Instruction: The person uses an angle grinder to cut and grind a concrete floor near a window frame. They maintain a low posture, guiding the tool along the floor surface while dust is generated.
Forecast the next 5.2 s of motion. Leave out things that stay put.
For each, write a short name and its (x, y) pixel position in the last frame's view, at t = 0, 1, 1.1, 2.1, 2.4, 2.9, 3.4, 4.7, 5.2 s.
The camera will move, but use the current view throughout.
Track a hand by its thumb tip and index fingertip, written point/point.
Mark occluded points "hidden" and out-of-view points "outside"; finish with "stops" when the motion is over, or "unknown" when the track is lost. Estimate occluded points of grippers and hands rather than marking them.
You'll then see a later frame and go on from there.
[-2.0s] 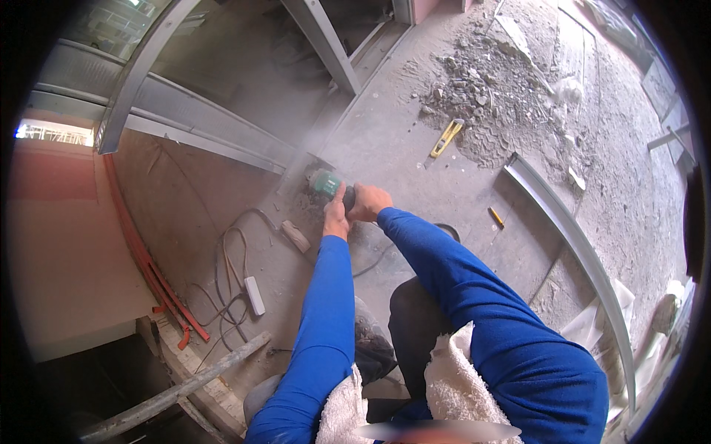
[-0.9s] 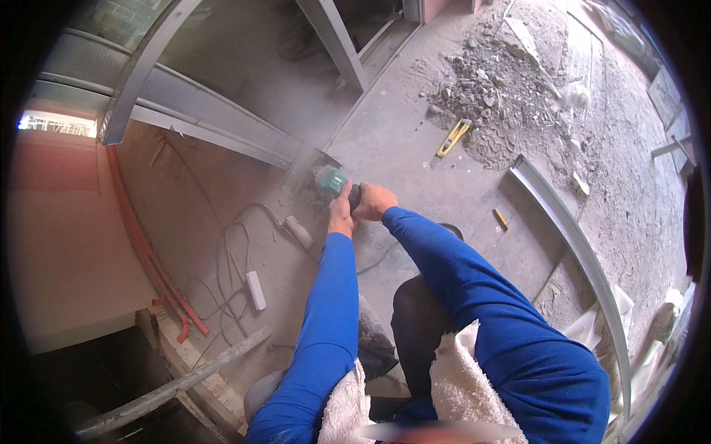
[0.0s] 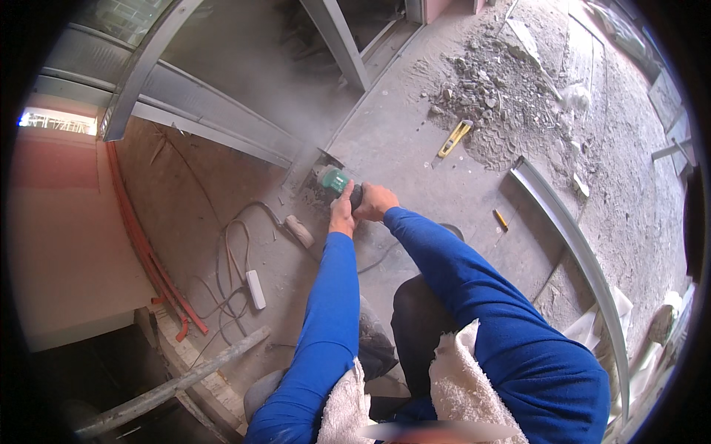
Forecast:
green angle grinder: (338, 182) (339, 182) (339, 182) (343, 184) (345, 186) (346, 186) (350, 191) (357, 195) (358, 197)
left hand: (349, 180)/(353, 185) (350, 182)/(355, 188) (350, 180)/(355, 186) (354, 183)/(358, 188) (356, 184)/(359, 190) (357, 185)/(361, 191) (362, 188)/(365, 195) (370, 194)/(371, 200) (370, 196)/(373, 200)
right hand: (358, 214)/(365, 195) (359, 217)/(366, 198) (359, 215)/(367, 196) (362, 217)/(370, 199) (364, 217)/(371, 200) (365, 220)/(373, 201) (369, 223)/(377, 203) (376, 229)/(385, 210) unknown

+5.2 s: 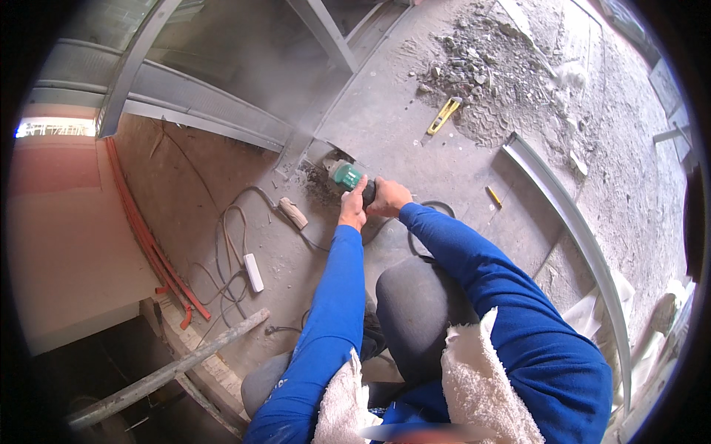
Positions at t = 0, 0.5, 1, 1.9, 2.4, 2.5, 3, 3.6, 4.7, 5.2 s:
green angle grinder: (350, 178) (351, 178) (356, 183) (360, 185) (366, 189) (367, 189) (368, 190) (370, 193) (377, 198) (381, 200)
left hand: (362, 176)/(365, 180) (364, 175)/(367, 182) (368, 181)/(368, 185) (374, 185)/(373, 189) (378, 187)/(377, 191) (380, 188)/(379, 191) (380, 189)/(380, 192) (383, 191)/(385, 196) (391, 197)/(391, 201) (395, 200)/(397, 204)

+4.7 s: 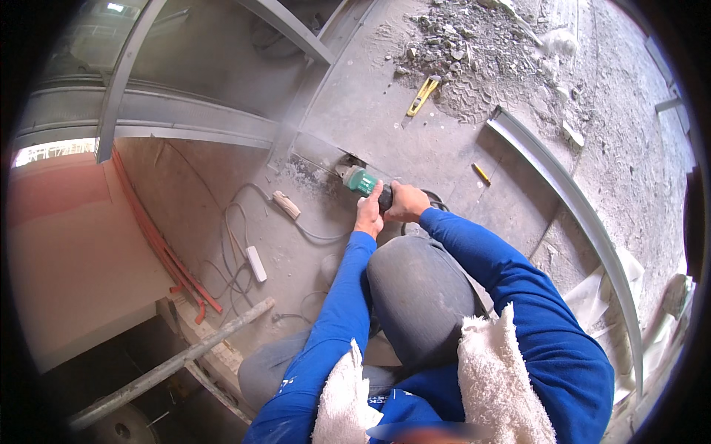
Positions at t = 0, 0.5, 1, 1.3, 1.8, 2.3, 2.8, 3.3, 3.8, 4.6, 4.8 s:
green angle grinder: (364, 183) (368, 186) (369, 186) (372, 188) (379, 191) (379, 191) (385, 194) (388, 197) (386, 196) (392, 198) (392, 198)
black power cord: (318, 238) (318, 238) (318, 238) (318, 238) (318, 238) (318, 238) (334, 233) (346, 277) (321, 291) stops
left hand: (378, 181)/(380, 185) (382, 184)/(386, 188) (383, 184)/(386, 188) (387, 185)/(390, 189) (392, 189)/(396, 192) (394, 190)/(396, 193) (376, 219)/(367, 214) (338, 283)/(337, 277) (395, 192)/(398, 195) (400, 195)/(405, 200) (400, 195)/(406, 200)
right hand: (388, 216)/(395, 195) (392, 217)/(401, 198) (393, 219)/(401, 198) (398, 222)/(406, 201) (406, 224)/(412, 204) (406, 225)/(412, 203) (409, 226)/(414, 205) (409, 228)/(415, 207) (411, 231)/(418, 208) (417, 234)/(424, 211) (416, 233)/(424, 210)

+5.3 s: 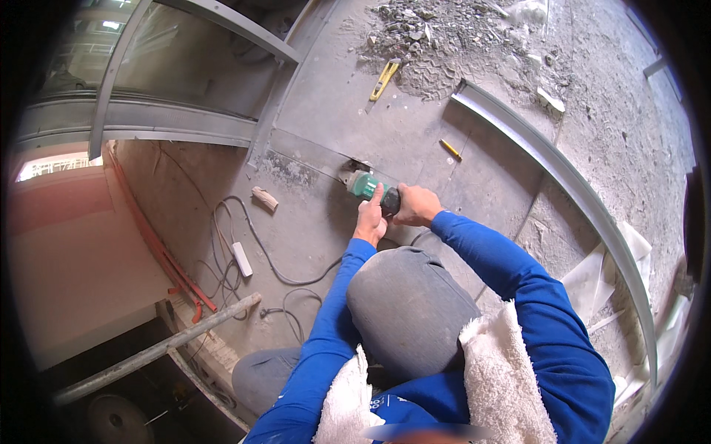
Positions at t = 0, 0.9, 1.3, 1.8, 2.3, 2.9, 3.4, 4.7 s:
green angle grinder: (369, 188) (375, 192) (380, 194) (385, 196) (387, 197) (393, 201) (395, 201) (404, 204)
left hand: (378, 184)/(385, 189) (382, 187)/(389, 192) (388, 189)/(394, 196) (393, 193)/(399, 197) (395, 194)/(401, 199) (401, 198)/(407, 204) (403, 198)/(408, 204) (413, 201)/(414, 210)
right hand: (397, 221)/(404, 198) (401, 224)/(409, 201) (406, 227)/(415, 204) (411, 230)/(419, 208) (414, 230)/(421, 208) (422, 235)/(428, 212) (424, 234)/(430, 213) (434, 239)/(439, 216)

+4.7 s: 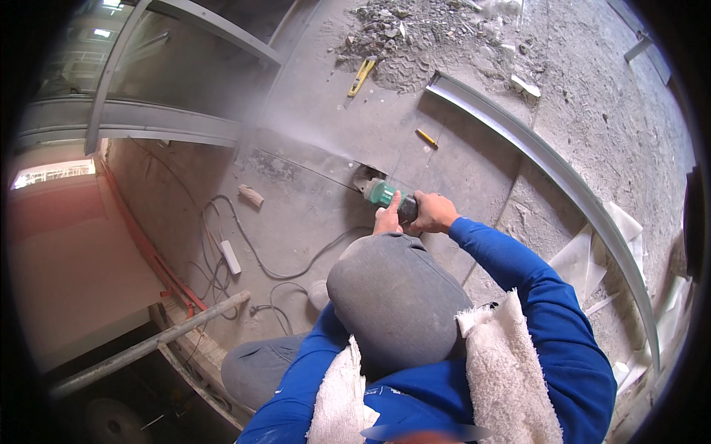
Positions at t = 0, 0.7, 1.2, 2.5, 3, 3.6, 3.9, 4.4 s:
green angle grinder: (386, 195) (393, 200) (394, 198) (350, 169) (333, 156) (331, 138) (328, 105) (319, 50)
black power cord: (291, 277) (291, 277) (291, 277) (291, 277) (291, 277) (291, 277) (291, 277) (362, 233)
left hand: (394, 192)/(396, 202) (402, 197)/(403, 206) (405, 194)/(405, 211) (362, 165)/(362, 165) (345, 152)/(347, 155) (347, 137)/(352, 139) (328, 136)/(354, 136) (391, 219)/(401, 215)
right hand: (415, 227)/(420, 205) (422, 231)/(427, 208) (423, 231)/(429, 208) (379, 204)/(385, 178) (360, 192)/(368, 167) (357, 174)/(366, 157) (345, 141)/(355, 122) (329, 85)/(342, 72)

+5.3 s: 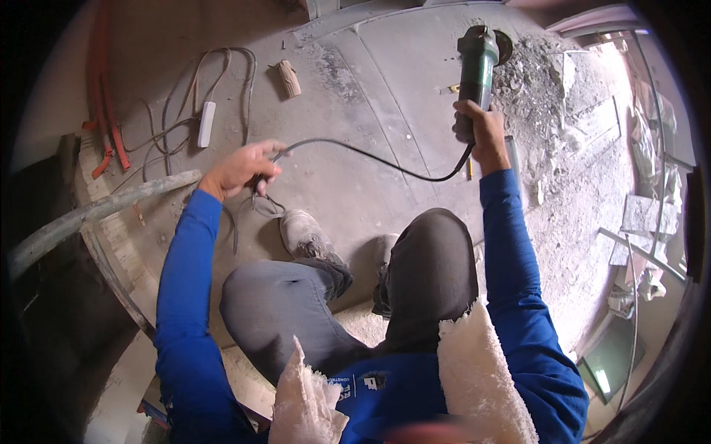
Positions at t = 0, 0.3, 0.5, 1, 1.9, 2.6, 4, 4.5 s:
green angle grinder: (477, 78) (468, 102) (465, 115) (483, 147) (488, 165) (506, 173) (480, 245) (419, 271)
black power cord: (287, 150) (280, 203) (281, 215) (264, 219) (246, 243) (221, 179) (286, 134) (282, 139)
left hand: (278, 171)/(288, 158) (278, 220)/(284, 208) (271, 237)/(275, 230) (238, 236)/(238, 230) (240, 250)/(236, 246) (200, 179)/(198, 172) (278, 84)/(285, 81) (288, 84)/(298, 90)
right hand: (456, 105)/(463, 104) (448, 129)/(455, 129) (444, 141)/(452, 143) (460, 167)/(466, 169) (464, 179)/(467, 185) (482, 180)/(477, 186) (467, 234)/(452, 239) (397, 252)/(387, 259)

